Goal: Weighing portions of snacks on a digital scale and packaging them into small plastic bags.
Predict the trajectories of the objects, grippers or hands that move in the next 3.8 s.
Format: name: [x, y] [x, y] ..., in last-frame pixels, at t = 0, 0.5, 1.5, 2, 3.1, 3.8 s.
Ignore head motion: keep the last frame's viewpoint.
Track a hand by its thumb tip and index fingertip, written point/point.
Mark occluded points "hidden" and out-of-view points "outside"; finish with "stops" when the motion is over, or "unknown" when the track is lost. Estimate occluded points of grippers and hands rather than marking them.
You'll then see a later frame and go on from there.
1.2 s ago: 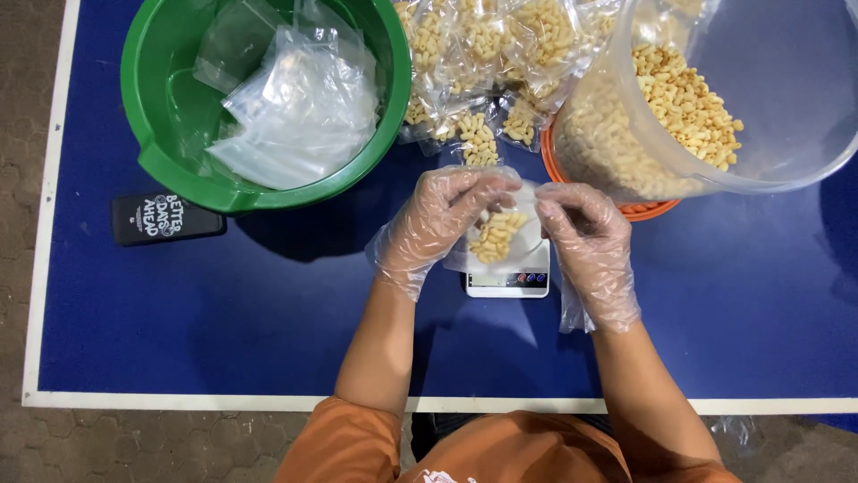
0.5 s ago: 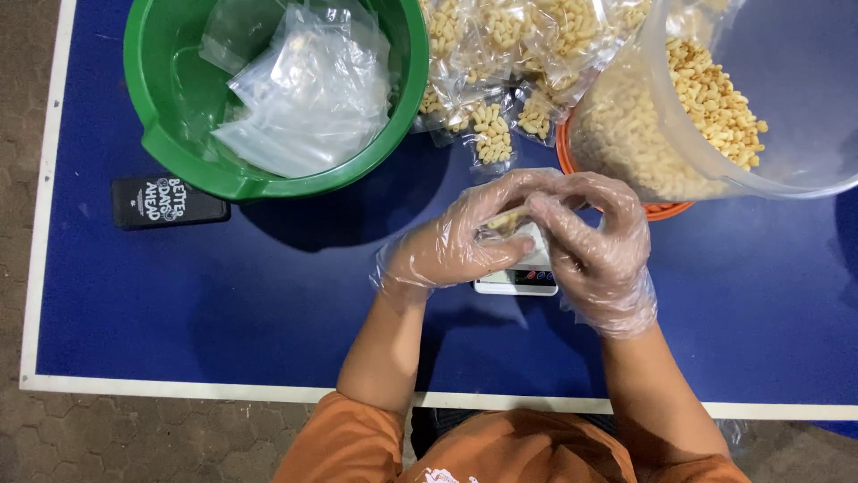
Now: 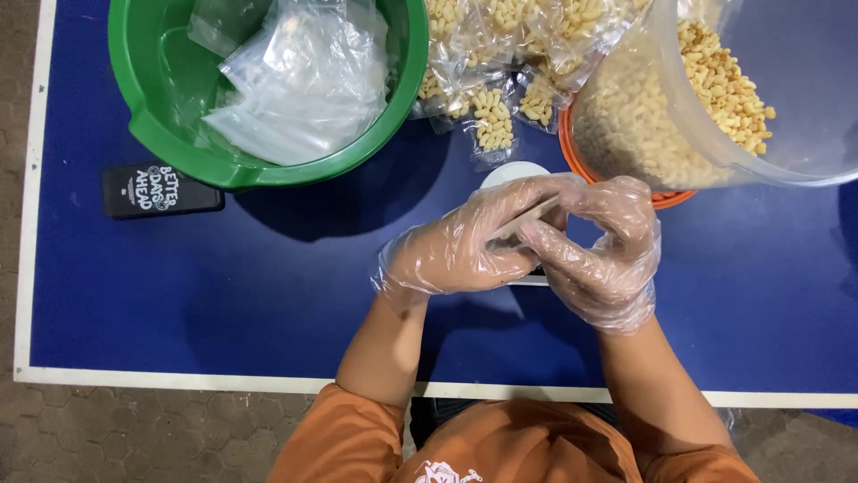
small clear plastic bag of yellow snacks: [520, 224] [517, 232] [523, 234] [503, 217] [498, 207] [505, 13]
left hand: [543, 245]/[593, 192] [539, 249]/[566, 212] [543, 248]/[578, 207] [519, 225]/[548, 179] [506, 159]/[506, 166] [387, 113]/[398, 104]
right hand: [540, 234]/[522, 224] [536, 230]/[527, 228] [538, 241]/[526, 230] [514, 219]/[518, 215] [543, 194]/[545, 174] [525, 23]/[515, 29]

